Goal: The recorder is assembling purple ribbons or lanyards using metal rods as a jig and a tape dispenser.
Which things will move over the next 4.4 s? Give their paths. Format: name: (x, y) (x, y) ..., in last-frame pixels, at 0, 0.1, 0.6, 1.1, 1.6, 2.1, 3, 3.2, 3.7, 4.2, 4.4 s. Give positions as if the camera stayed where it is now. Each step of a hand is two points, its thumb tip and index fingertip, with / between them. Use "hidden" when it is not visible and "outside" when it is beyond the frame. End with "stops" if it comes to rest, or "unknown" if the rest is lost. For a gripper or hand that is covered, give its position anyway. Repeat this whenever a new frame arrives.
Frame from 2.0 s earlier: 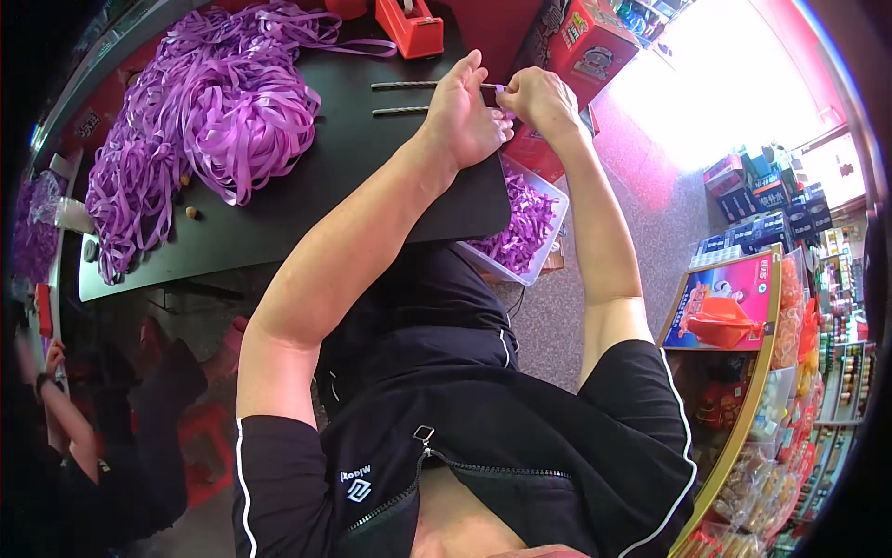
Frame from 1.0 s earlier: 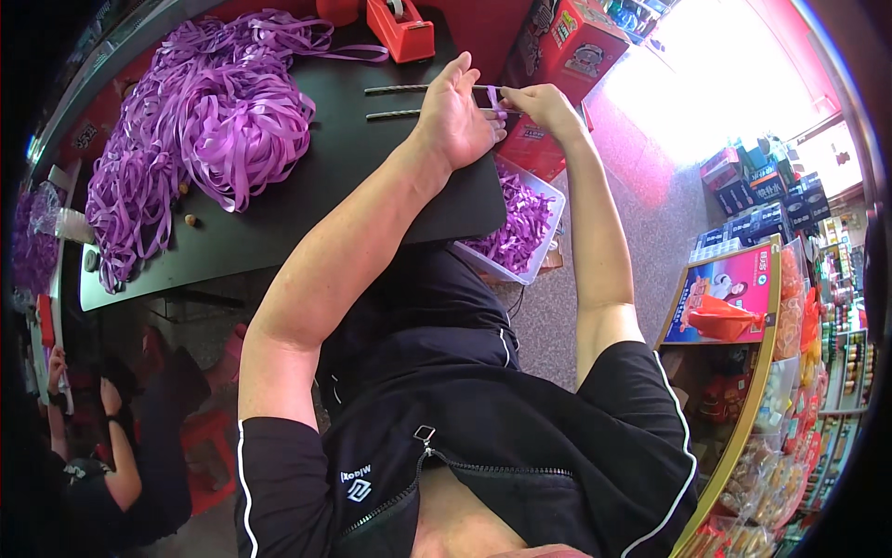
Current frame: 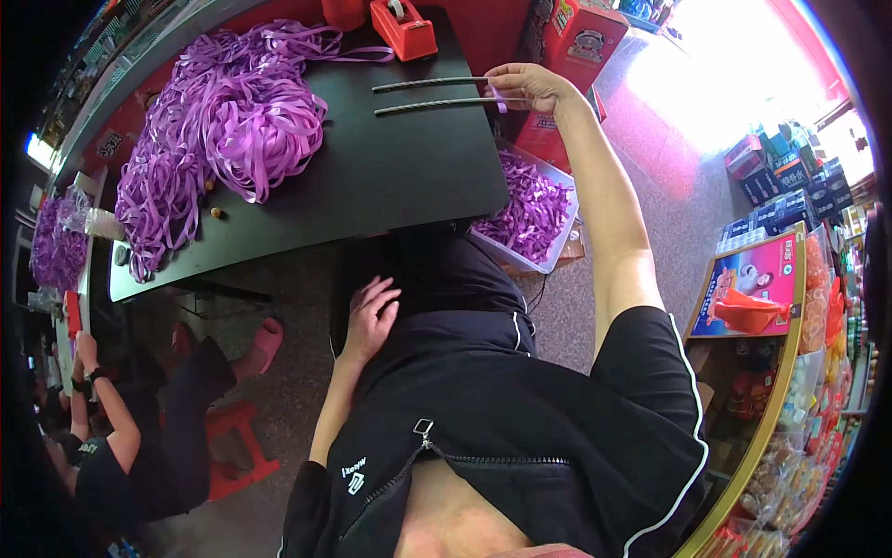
small wound purple ribbon bundle: (499, 99) (498, 101) (560, 100) hidden hidden hidden hidden hidden hidden hidden hidden
left hand: (393, 304)/(397, 294) (384, 304)/(386, 296) (386, 303)/(388, 297) (357, 306)/(358, 294) (365, 380)/(365, 370) (382, 359)/(394, 359) (351, 341)/(355, 344) (323, 330)/(329, 335) (226, 260)/(216, 251) (285, 263)/(262, 241) (286, 266)/(264, 244)
right hand: (493, 78)/(487, 77) (492, 78)/(487, 76) (557, 90)/(549, 89) (533, 178)/(534, 175) (516, 314)/(513, 317) (542, 302)/(540, 306) (512, 281)/(510, 283) (524, 274)/(520, 276) (568, 222)/(526, 223) (260, 92)/(279, 85) (265, 105)/(284, 94)

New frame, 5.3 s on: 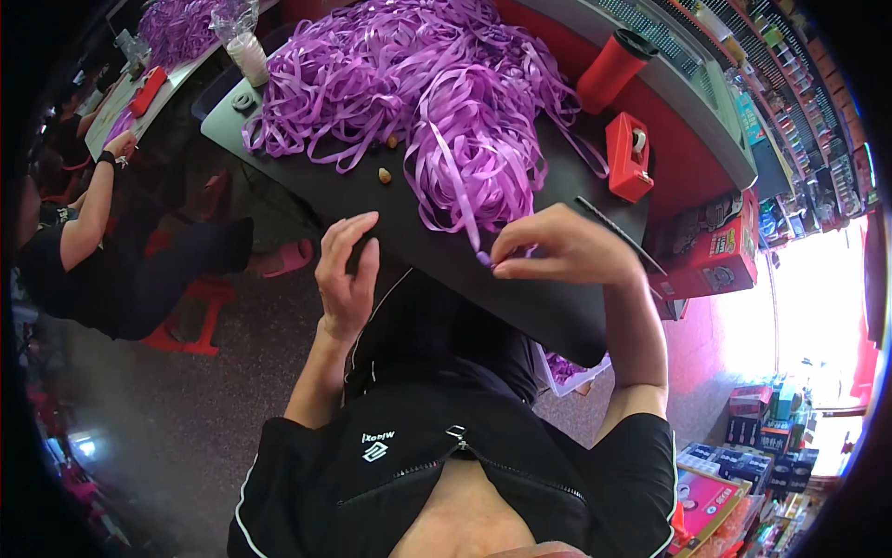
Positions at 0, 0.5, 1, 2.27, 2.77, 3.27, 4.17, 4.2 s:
purple ribbon loop: (463, 199) (440, 239) (438, 314) (649, 335) (665, 271) (633, 268) (618, 272) (615, 272)
large bunch of purple ribbons: (474, 151) (483, 149) (489, 109) (473, 140) stops
left hand: (375, 242)/(375, 219) (469, 184)/(497, 157) (477, 95)/(499, 88) (678, 335)/(681, 335) (670, 235)/(673, 230) (653, 254)/(654, 248) (647, 257)/(645, 250) (647, 257)/(645, 249)
right hand: (504, 271)/(502, 258) (465, 282)/(464, 262) (485, 387)/(476, 376) (677, 359)/(671, 351) (662, 278)/(659, 276) (637, 267)/(633, 263) (596, 276)/(597, 272) (589, 280)/(590, 277)

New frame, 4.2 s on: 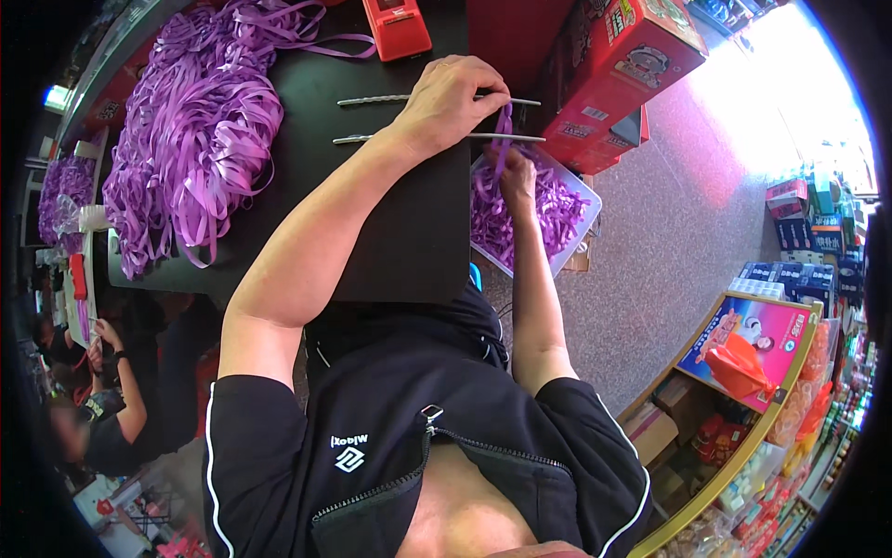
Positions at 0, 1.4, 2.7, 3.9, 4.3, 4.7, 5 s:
purple ribbon loop: (502, 134) (496, 150) (489, 161) (494, 213) (497, 205) (501, 229) (523, 227)
right hand: (493, 156)/(495, 151) (488, 207)/(491, 203) (464, 251)/(468, 240) (488, 332)/(487, 324) (496, 322)/(499, 305) (507, 351)/(504, 352) (548, 383)/(543, 375)

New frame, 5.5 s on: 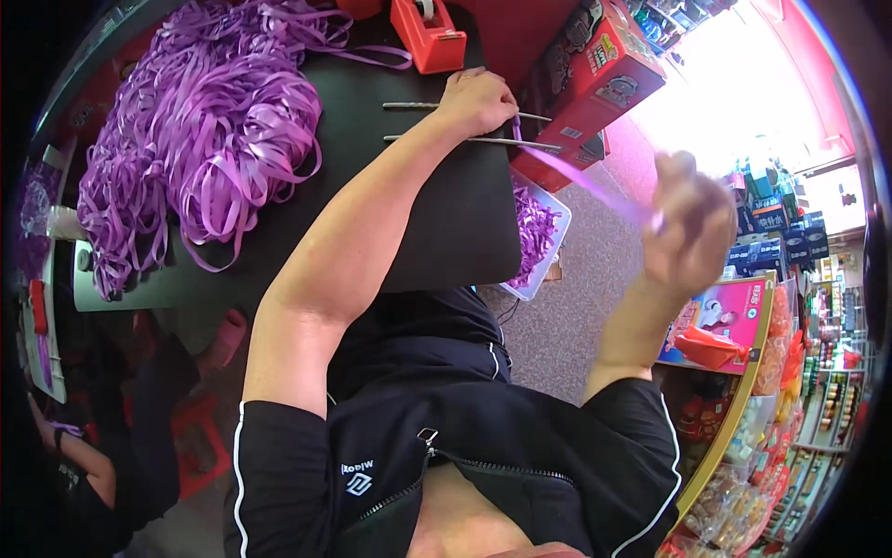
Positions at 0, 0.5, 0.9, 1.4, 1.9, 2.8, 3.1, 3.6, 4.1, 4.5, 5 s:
purple ribbon loop: (574, 174) (526, 217) (531, 222) (559, 137) (524, 77) (498, 140) (503, 171) (520, 172) (527, 131) (510, 103) (502, 117)
left hand: (514, 112)/(510, 108) (505, 104)/(501, 104) (515, 112)/(502, 106) (521, 114)/(506, 109) (499, 120)/(503, 110) (497, 115)/(501, 107) stops
right hand: (727, 233)/(693, 164) (554, 339)/(547, 314) (568, 353)/(560, 330) (744, 217)/(704, 111) outside (510, 179)/(491, 167) (549, 241)/(524, 218) (587, 255)/(560, 217) (639, 139)/(599, 89) (567, 51)/(536, 34) (536, 76)/(510, 66)

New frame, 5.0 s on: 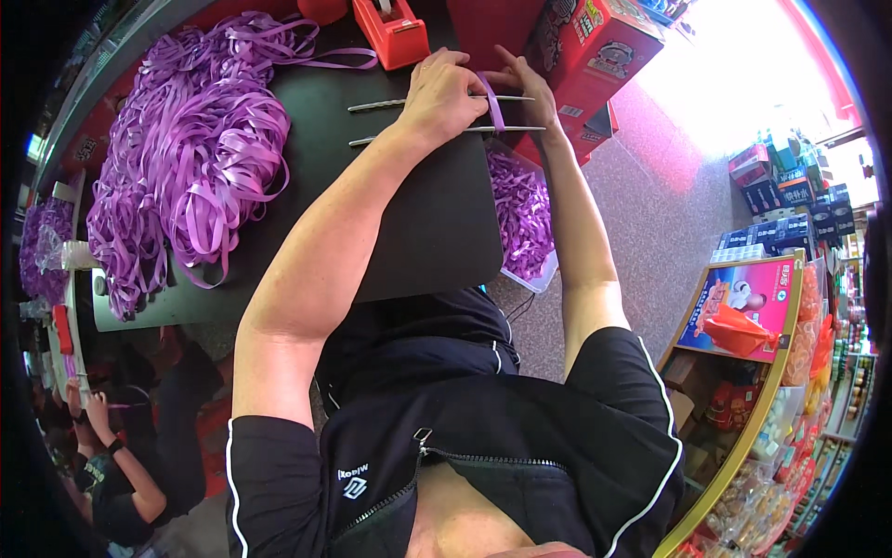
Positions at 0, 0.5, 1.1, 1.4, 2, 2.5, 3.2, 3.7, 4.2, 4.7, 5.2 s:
left hand: (482, 101)/(481, 90) (483, 102)/(490, 91) (484, 95)/(490, 84) (493, 84)/(495, 70) (486, 63)/(486, 100) (417, 68)/(467, 91) (425, 79)/(485, 88) (426, 77)/(484, 89) unknown
right hand: (525, 57)/(499, 49) (549, 145)/(517, 133) (541, 137)/(519, 142) (541, 113)/(522, 121) (546, 120)/(528, 126) (538, 133)/(525, 127) outside/(424, 10) (408, 5)/(415, 6) (425, 3)/(436, 9) (429, 23)/(436, 31) (426, 23)/(430, 30)

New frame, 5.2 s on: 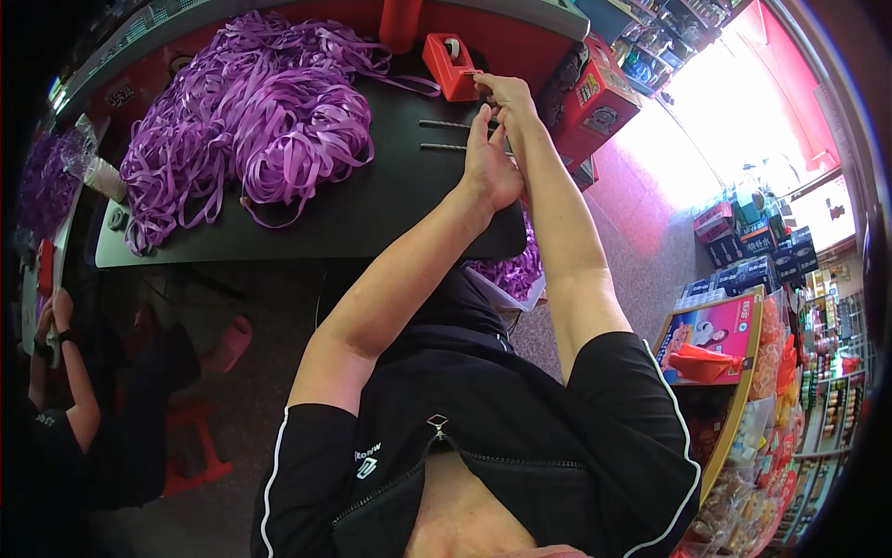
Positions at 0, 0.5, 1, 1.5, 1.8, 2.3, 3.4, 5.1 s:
piece of clear tape: (468, 73) (467, 70) (467, 71) (486, 108) (520, 127) (520, 134) (525, 136) (533, 141)
left hand: (483, 109)/(521, 115) (475, 108)/(518, 111) (472, 106)/(517, 113) (484, 113)/(508, 127) (508, 119)/(511, 121) stops
right hand: (473, 73)/(473, 79) (476, 76)/(476, 83) (475, 75)/(476, 83) (499, 99)/(493, 104) (536, 117)/(525, 123) (527, 128)/(520, 135) (535, 129)/(527, 128) (541, 132)/(537, 141)

